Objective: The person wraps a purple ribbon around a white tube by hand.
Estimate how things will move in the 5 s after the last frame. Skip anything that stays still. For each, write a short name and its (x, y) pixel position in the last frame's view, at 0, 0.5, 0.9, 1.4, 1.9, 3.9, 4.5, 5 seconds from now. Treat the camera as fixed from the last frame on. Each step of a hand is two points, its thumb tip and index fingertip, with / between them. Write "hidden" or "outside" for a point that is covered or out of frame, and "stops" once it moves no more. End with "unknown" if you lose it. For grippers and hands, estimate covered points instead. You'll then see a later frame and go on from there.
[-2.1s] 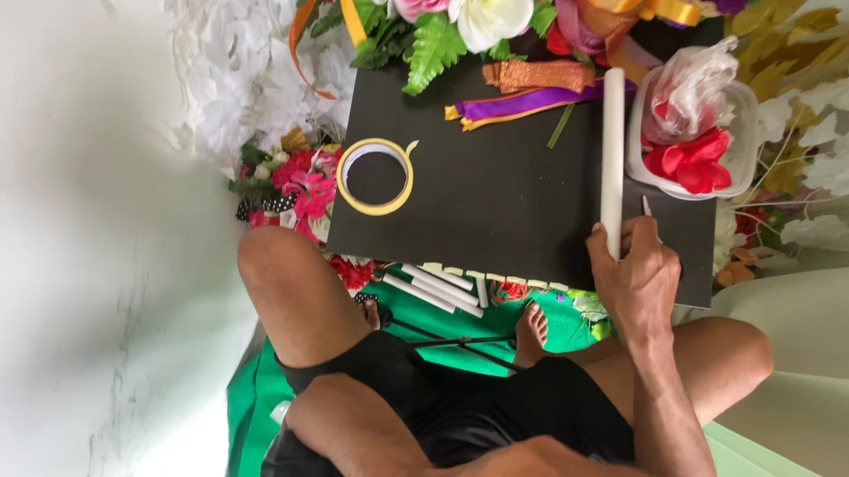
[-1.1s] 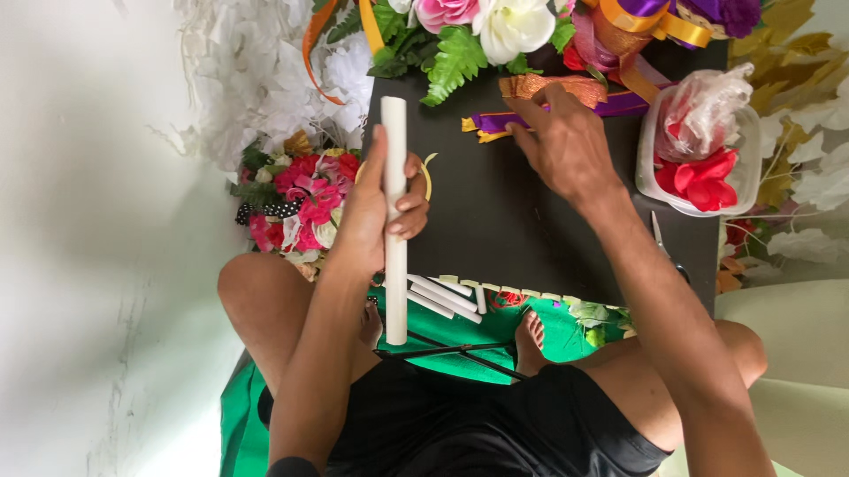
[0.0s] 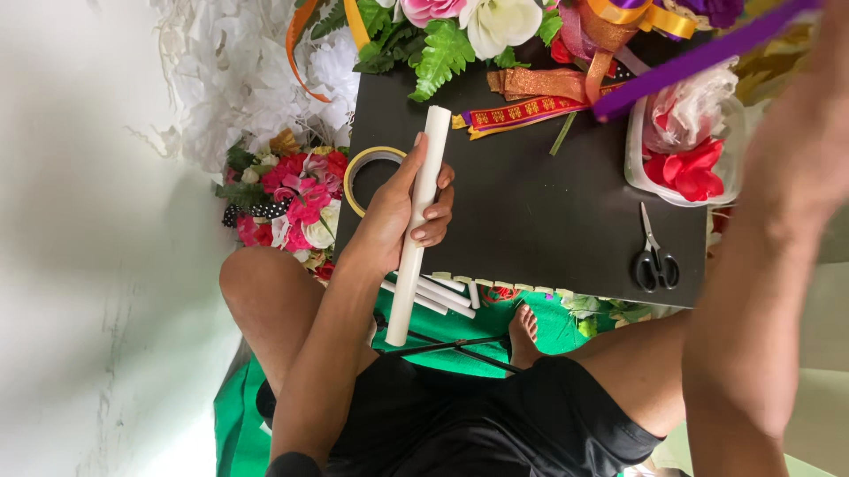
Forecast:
white tube: (418, 225) (433, 232) (455, 247) (485, 255) (465, 243) (472, 254) (503, 268) (506, 267)
purple satin ribbon: (710, 54) (631, 139) (582, 191) (534, 243) (521, 237) (528, 238) (546, 262) (564, 246)
left hand: (417, 134)/(446, 182) (441, 141)/(464, 189) (479, 163)/(494, 205) (531, 199)/(524, 232) (511, 179)/(500, 217) (523, 191)/(512, 229) (555, 218)/(544, 253) (546, 213)/(542, 255)

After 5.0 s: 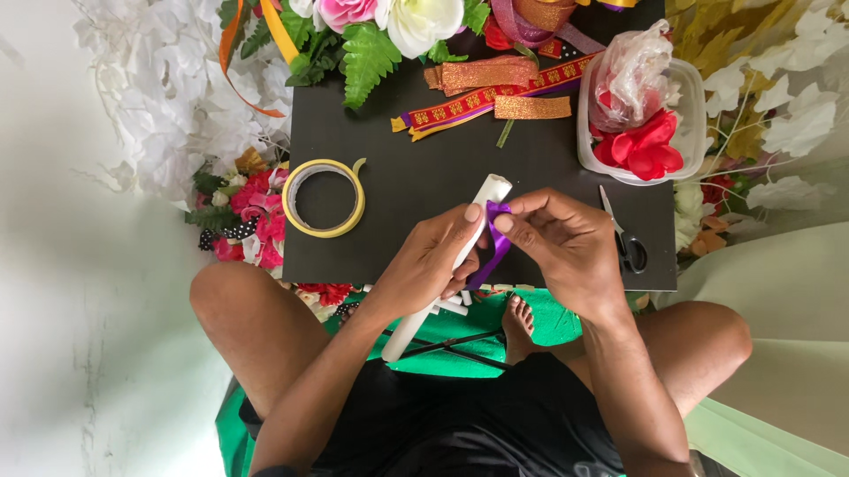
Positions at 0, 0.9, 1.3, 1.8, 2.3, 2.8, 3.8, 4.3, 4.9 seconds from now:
white tube: (444, 268) (445, 244) (445, 244) (445, 238) (446, 239) (444, 246) (419, 265) stops
purple satin ribbon: (497, 241) (487, 245) (488, 248) (485, 248) (476, 240) (480, 249) stops
small piece of yellowish tape: hidden hidden hidden hidden hidden (519, 295) (500, 210) (498, 206) (499, 202)
left hand: (476, 209)/(484, 251) (476, 211)/(471, 256) (477, 210)/(473, 256) (474, 208)/(473, 253) (466, 203)/(456, 251) (477, 214)/(463, 260) (488, 220)/(448, 259) stops
right hand: (501, 221)/(505, 214) (492, 209)/(501, 194) (491, 207)/(488, 176) (490, 205)/(487, 175) (554, 243)/(555, 237) (536, 290)/(532, 294) (512, 220)/(505, 210) (501, 215)/(497, 210) (500, 213)/(495, 205)

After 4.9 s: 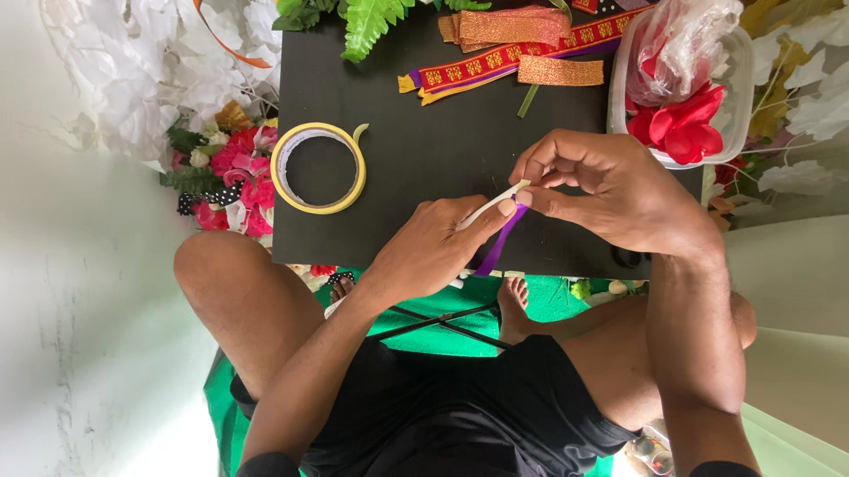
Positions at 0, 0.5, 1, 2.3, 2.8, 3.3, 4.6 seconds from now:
white tube: (431, 248) (430, 246) (430, 249) (435, 246) (440, 247) (443, 252) (452, 245)
purple satin ribbon: (501, 240) (499, 239) (498, 242) (502, 233) (501, 218) (501, 223) (515, 219)
small piece of yellowish tape: (524, 184) (519, 179) hidden (520, 180) (493, 156) (483, 146) hidden
left hand: (512, 201)/(462, 241) (511, 201)/(469, 249) (511, 199)/(472, 247) (509, 209)/(478, 235) (481, 170)/(486, 235) (469, 152)/(473, 234) (483, 170)/(487, 237)
right hand: (524, 198)/(518, 188) (522, 196)/(517, 181) (520, 196)/(510, 182) (524, 195)/(497, 166) (493, 209)/(501, 212) (479, 192)/(480, 203) (497, 184)/(488, 189)

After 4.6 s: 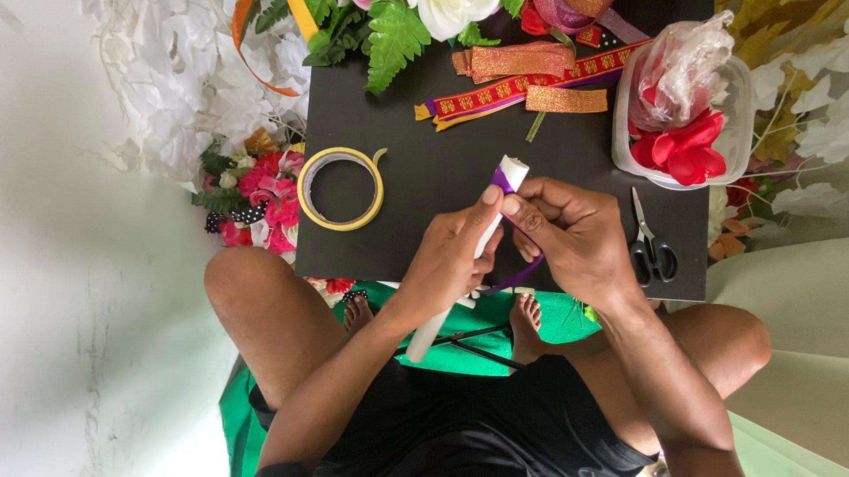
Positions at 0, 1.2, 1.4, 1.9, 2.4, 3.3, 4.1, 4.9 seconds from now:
white tube: (464, 260) (463, 262) (467, 262) (471, 250) (467, 252) (476, 244) (482, 256) (475, 246)
purple satin ribbon: (524, 236) (522, 236) (524, 236) (521, 239) (520, 236) (532, 240) (515, 229) (505, 220)
left hand: (493, 189)/(497, 253) (470, 172)/(479, 247) (479, 171)/(495, 250) (479, 174)/(490, 243) (463, 164)/(478, 238) (486, 181)/(499, 245) (495, 182)/(497, 257) (483, 172)/(488, 245)
right hand: (507, 203)/(498, 208) (500, 206)/(486, 206) (506, 203)/(493, 206) (503, 205)/(495, 201) (499, 203)/(499, 216) (507, 200)/(496, 198) (539, 170)/(532, 165) (513, 201)/(510, 203)

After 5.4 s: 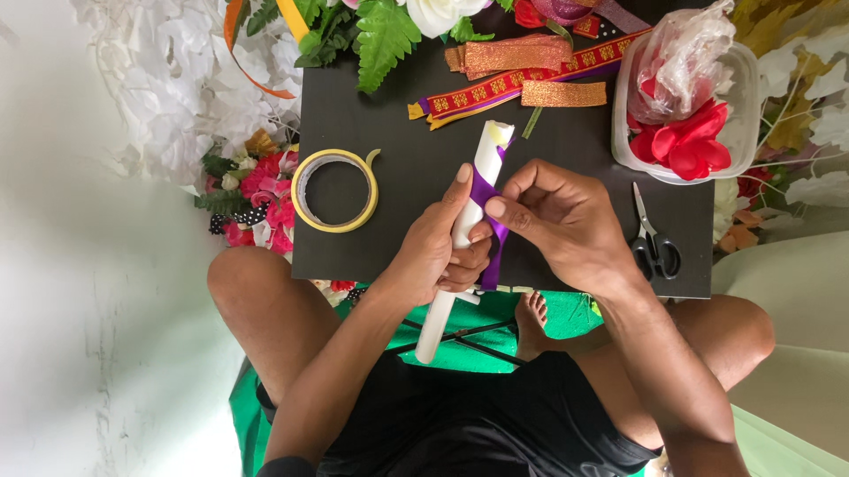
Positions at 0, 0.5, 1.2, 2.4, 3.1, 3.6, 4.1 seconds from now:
white tube: (462, 242) (464, 240) (478, 243) (497, 233) (497, 237) (507, 230) (500, 229)
purple satin ribbon: (494, 219) (502, 223) (522, 231) (535, 225) (531, 228) (538, 225) (538, 230)
small piece of yellowish tape: (496, 136) (495, 131) (513, 138) (536, 131) (538, 132) hidden hidden
left hand: (458, 165)/(474, 237) (459, 160)/(474, 232) (472, 164)/(486, 236) (501, 170)/(509, 239) (497, 170)/(506, 241) (513, 179)/(527, 251) (510, 184)/(514, 244)
right hand: (490, 207)/(501, 209) (487, 198)/(492, 211) (505, 205)/(509, 199) (524, 208)/(519, 214) (521, 211)/(518, 204) stops

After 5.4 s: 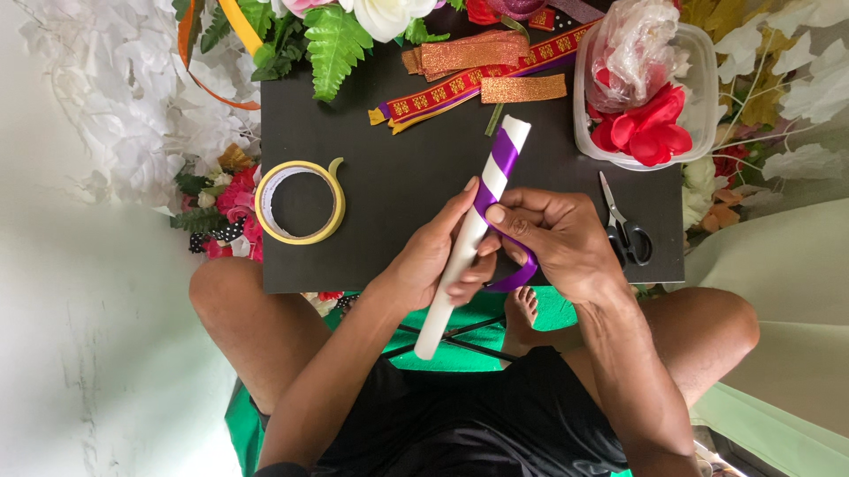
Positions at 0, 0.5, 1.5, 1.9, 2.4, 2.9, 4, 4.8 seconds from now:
white tube: (470, 238) (474, 222) (469, 229) (483, 220) (475, 207) (472, 210) (484, 207) (474, 201)
purple satin ribbon: (500, 229) (506, 222) (494, 228) (505, 215) (497, 207) (492, 205) (499, 194) (487, 198)
left hand: (469, 177)/(485, 249) (479, 185)/(483, 248) (457, 177)/(465, 251) (477, 181)/(504, 246) (473, 181)/(482, 243) (463, 173)/(476, 239) (481, 193)/(492, 247) (463, 172)/(475, 238)

